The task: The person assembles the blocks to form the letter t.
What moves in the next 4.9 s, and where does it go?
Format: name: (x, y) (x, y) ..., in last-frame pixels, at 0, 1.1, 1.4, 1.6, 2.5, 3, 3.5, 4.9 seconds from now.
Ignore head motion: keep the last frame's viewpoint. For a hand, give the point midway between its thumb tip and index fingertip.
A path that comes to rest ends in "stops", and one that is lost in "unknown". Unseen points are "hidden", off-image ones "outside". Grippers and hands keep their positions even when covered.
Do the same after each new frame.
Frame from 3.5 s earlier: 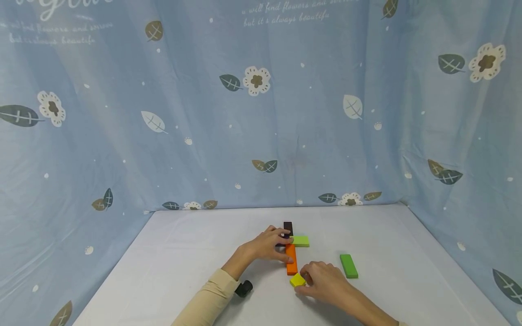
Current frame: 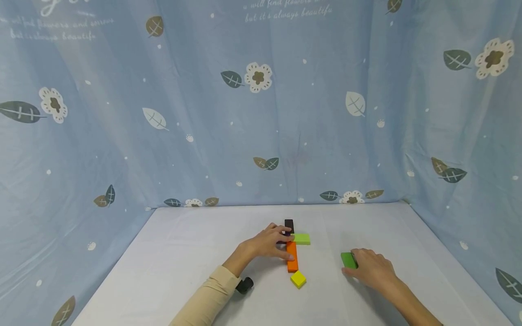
dark green rectangular block: (351, 262) (349, 262) (349, 262) (349, 260) (348, 259) (347, 260) (344, 262) (334, 271)
right hand: (349, 270) (350, 268) (351, 268) (351, 268) (351, 265) (349, 265) (345, 267) (334, 276)

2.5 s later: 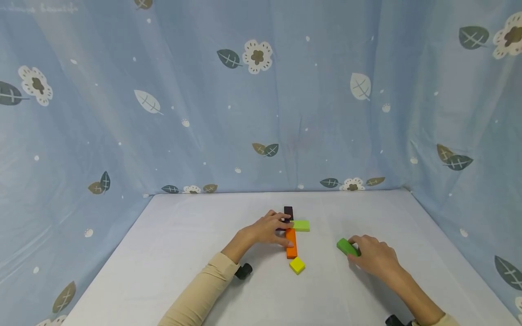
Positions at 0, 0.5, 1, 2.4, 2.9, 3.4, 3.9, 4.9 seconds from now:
dark green rectangular block: (348, 248) (347, 249) (344, 251) (334, 260) (331, 263) (325, 267) (322, 269) (319, 273)
right hand: (351, 254) (348, 254) (345, 256) (334, 265) (330, 270) (326, 274) (323, 276) (318, 279)

